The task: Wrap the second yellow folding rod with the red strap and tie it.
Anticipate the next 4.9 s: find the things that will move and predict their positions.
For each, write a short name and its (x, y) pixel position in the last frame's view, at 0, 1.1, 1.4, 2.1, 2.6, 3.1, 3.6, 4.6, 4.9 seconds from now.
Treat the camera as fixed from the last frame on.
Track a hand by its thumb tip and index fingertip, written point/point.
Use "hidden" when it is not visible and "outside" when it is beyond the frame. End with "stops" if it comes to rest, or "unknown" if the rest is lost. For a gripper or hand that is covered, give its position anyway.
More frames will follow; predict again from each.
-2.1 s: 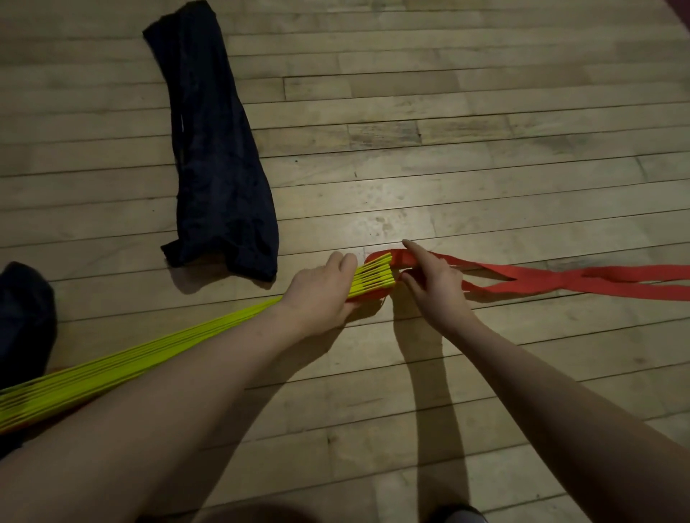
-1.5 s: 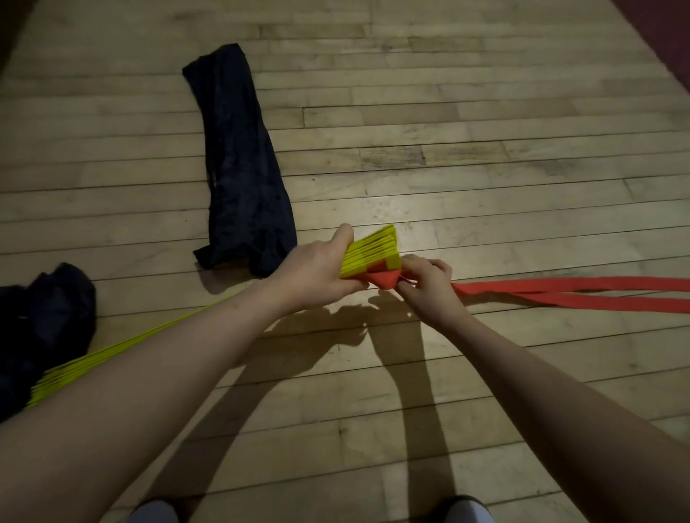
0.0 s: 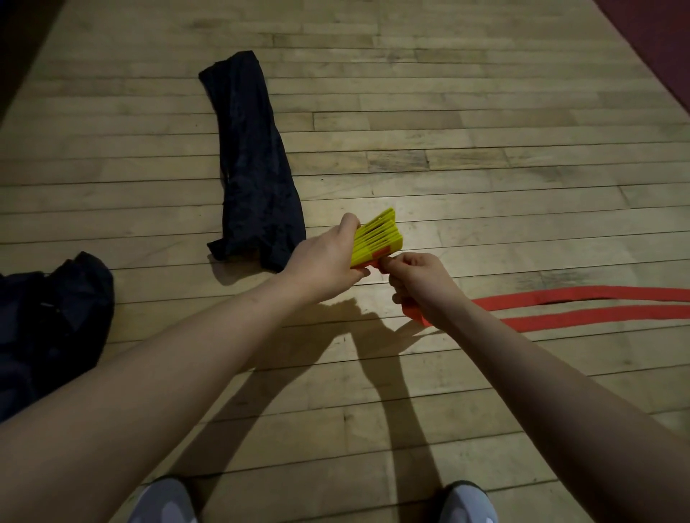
yellow folding rod (bundle of slats): (259, 307) (272, 324) (288, 329) (267, 316) (254, 338) (260, 360) (262, 368) stops
red strap: (501, 310) (501, 318) (501, 317) (501, 322) (495, 329) (496, 348) (495, 349) (486, 342) (484, 342)
left hand: (369, 265)/(357, 223) (381, 290)/(361, 250) (382, 291)/(362, 266) (361, 278)/(337, 245) (342, 280)/(323, 242) (344, 301)/(336, 258) (351, 287)/(335, 280) (354, 339)/(344, 282) (350, 318)/(349, 282)
right hand: (381, 261)/(384, 273) (384, 259)/(394, 283) (385, 263)/(393, 275) (368, 261)/(374, 287) (359, 282)/(349, 292) (343, 273)/(358, 297) (359, 272)/(363, 298) (364, 270)/(367, 299) (365, 275)/(365, 302)

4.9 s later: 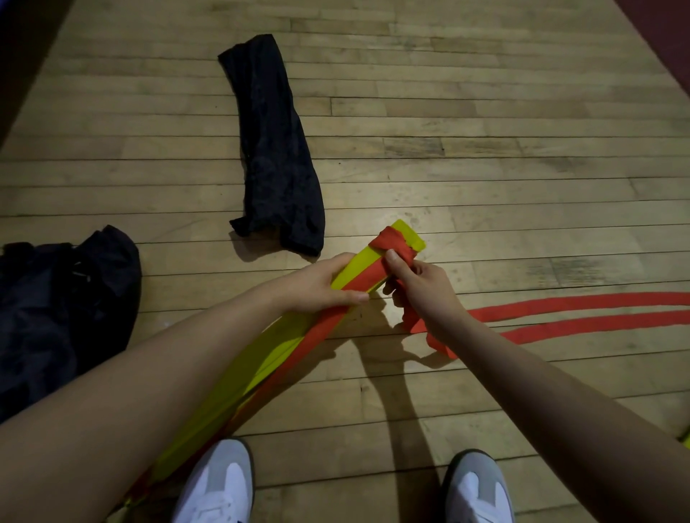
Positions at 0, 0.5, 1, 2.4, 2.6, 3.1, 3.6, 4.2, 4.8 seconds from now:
yellow folding rod (bundle of slats): (289, 336) (288, 336) (288, 342) (268, 329) (268, 327) (271, 340) (270, 346) (263, 352) (257, 300)
red strap: (501, 315) (500, 313) (505, 311) (510, 322) (525, 333) (513, 329) (519, 333) (506, 335) (503, 329)
left hand: (372, 291)/(370, 259) (369, 263)/(354, 273) (365, 267)/(342, 247) (351, 273)/(326, 240) (345, 270)/(320, 242) (341, 290)/(339, 256) (346, 291)/(327, 262) (339, 289)/(307, 253) (328, 272)/(318, 224)
right hand: (388, 250)/(386, 277) (387, 244)/(381, 275) (386, 269)/(377, 280) (375, 286)/(364, 294) (369, 289)/(361, 292) (370, 278)/(359, 289) (367, 270)/(365, 294) (351, 286)/(340, 302) (357, 269)/(347, 282)

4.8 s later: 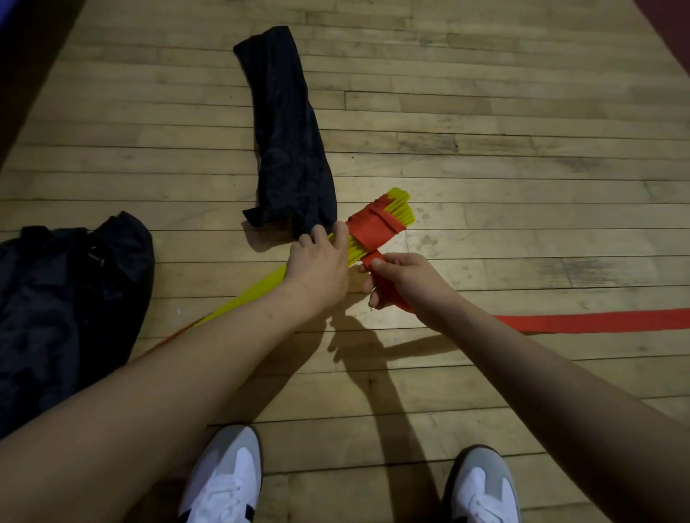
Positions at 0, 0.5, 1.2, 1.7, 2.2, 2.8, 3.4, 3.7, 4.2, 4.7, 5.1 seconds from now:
yellow folding rod (bundle of slats): (270, 289) (276, 306) (271, 322) (279, 344) (283, 315) (275, 309) (285, 324) (284, 298) (288, 304) (301, 317) (301, 327)
red strap: (517, 324) (505, 326) (512, 336) (504, 338) (506, 328) (500, 334) (496, 335) (503, 332) (496, 330) (500, 323) (503, 330)
left hand: (341, 264)/(333, 215) (339, 276)/(317, 241) (336, 286)/(318, 247) (346, 302)/(319, 266) (347, 282)/(336, 243) (326, 282)/(308, 247) (335, 294)/(330, 255) (356, 290)/(351, 251) (350, 296)/(345, 268) (360, 289)/(344, 254) (340, 316)/(352, 272)
right hand: (371, 261)/(361, 273) (367, 283)/(358, 291) (358, 292)/(351, 299) (365, 302)/(357, 310) (370, 281)/(363, 288) (356, 299)/(346, 308) (364, 300)/(357, 316) (382, 292)/(376, 302) (386, 299)/(383, 310) (383, 298)/(378, 302) (398, 310)/(401, 322)

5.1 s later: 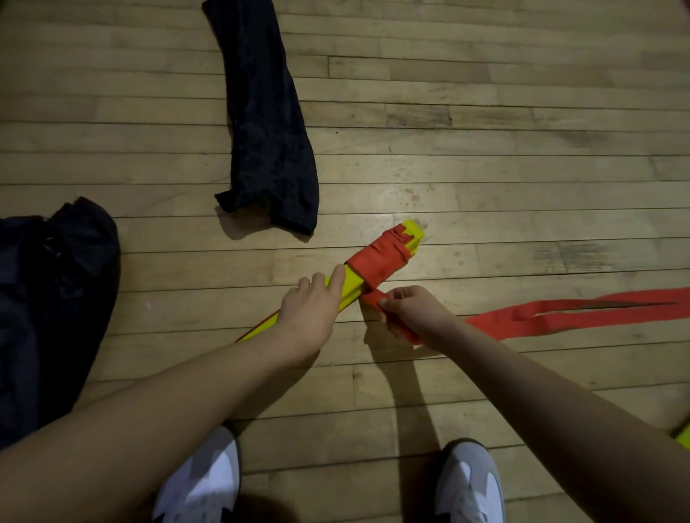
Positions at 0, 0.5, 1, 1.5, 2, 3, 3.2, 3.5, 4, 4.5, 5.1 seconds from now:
yellow folding rod (bundle of slats): (280, 321) (246, 274) (254, 296) (257, 326) (267, 290) (305, 263) (310, 241) (316, 219) (326, 236) (318, 246) (318, 274)
red strap: (494, 325) (490, 318) (486, 322) (487, 333) (491, 321) (508, 311) (503, 297) (502, 279) (497, 290) (509, 309) (505, 317)
left hand: (322, 309)/(335, 262) (296, 261)/(309, 214) (311, 292)/(322, 251) (332, 319)/(345, 270) (328, 266)/(347, 226) (358, 252)/(372, 226) (360, 229)/(373, 207) (361, 208)/(366, 193) (363, 246)/(378, 210) (351, 240)/(362, 201) (367, 276)/(366, 258)
right hand: (383, 302)/(385, 316) (359, 284)/(358, 294) (364, 295)/(358, 300) (368, 313)/(359, 319) (370, 284)/(365, 288) (403, 270)/(400, 279) (407, 252)/(402, 261) (404, 235)/(401, 245) (398, 258)/(395, 259) (393, 270)/(384, 273) (394, 286)/(386, 288)

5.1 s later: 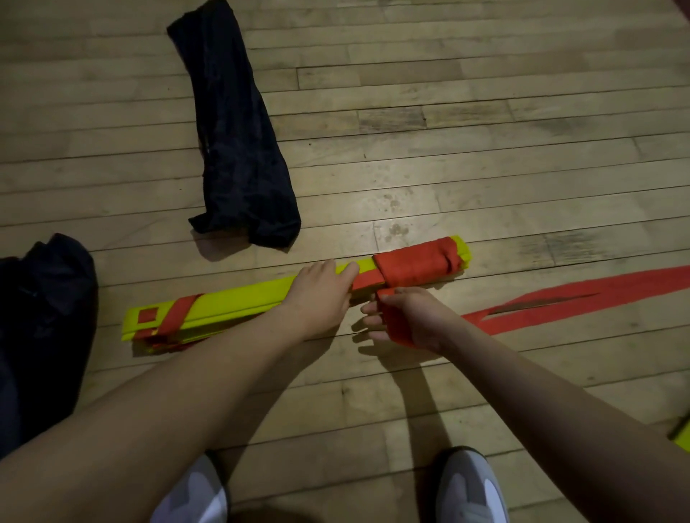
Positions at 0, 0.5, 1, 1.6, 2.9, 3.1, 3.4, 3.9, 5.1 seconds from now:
yellow folding rod (bundle of slats): (299, 291) (280, 284) (289, 293) (304, 282) (295, 285) (290, 277) (290, 260) (303, 290) (299, 279)
red strap: (491, 320) (495, 321) (492, 324) (493, 323) (508, 325) (511, 323) (511, 312) (496, 326) (498, 329)
left hand: (348, 289)/(346, 270) (320, 267)/(326, 233) (321, 286)/(342, 241) (329, 297)/(340, 267) (343, 277)/(351, 232) (332, 256)/(338, 228) (337, 248)/(343, 225) (316, 318)/(334, 284) (326, 270)/(332, 244)
right hand: (376, 297)/(368, 299) (367, 288)/(355, 294) (371, 287)/(365, 295) (377, 296)/(372, 303) (385, 308)/(374, 315) (387, 283)/(374, 296) (381, 270)/(370, 282) (374, 303)/(368, 310) (377, 304)/(366, 308)

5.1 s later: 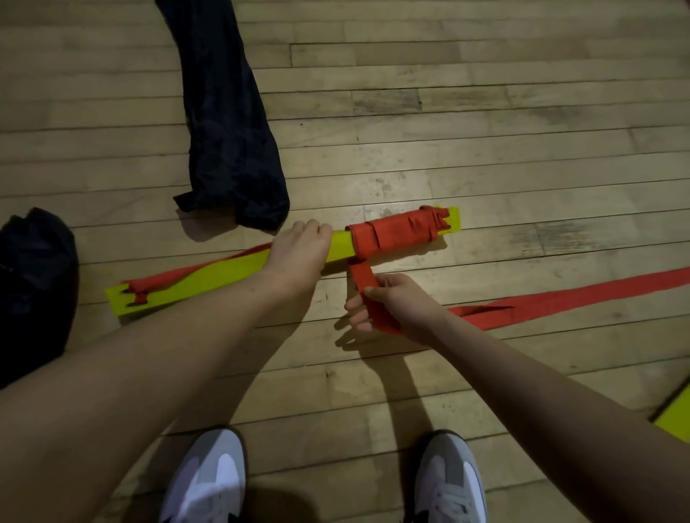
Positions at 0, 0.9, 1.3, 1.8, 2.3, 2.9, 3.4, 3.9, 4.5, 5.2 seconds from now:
yellow folding rod (bundle of slats): (286, 261) (287, 284) (282, 250) (283, 263) (285, 271) (251, 256) (269, 280) (290, 258) (292, 282) (292, 259)
red strap: (483, 315) (474, 324) (488, 323) (489, 320) (484, 324) (467, 314) (455, 320) (469, 316) (465, 320) (480, 304)
left hand: (314, 253)/(320, 226) (328, 280)/(333, 250) (314, 251)/(320, 217) (319, 267)/(325, 228) (329, 280)/(321, 246) (283, 246)/(293, 223) (274, 289)/(294, 241) (299, 251)/(309, 220) (310, 285)/(322, 255) (312, 262)/(318, 243)
right hand: (363, 288)/(352, 292) (366, 304)/(353, 310) (362, 283)/(353, 292) (357, 278)/(345, 287) (358, 285)/(346, 295) (339, 297)/(330, 298) (338, 301)/(327, 304) (350, 284)/(339, 290) (357, 300)/(347, 309) (357, 266)/(347, 270)

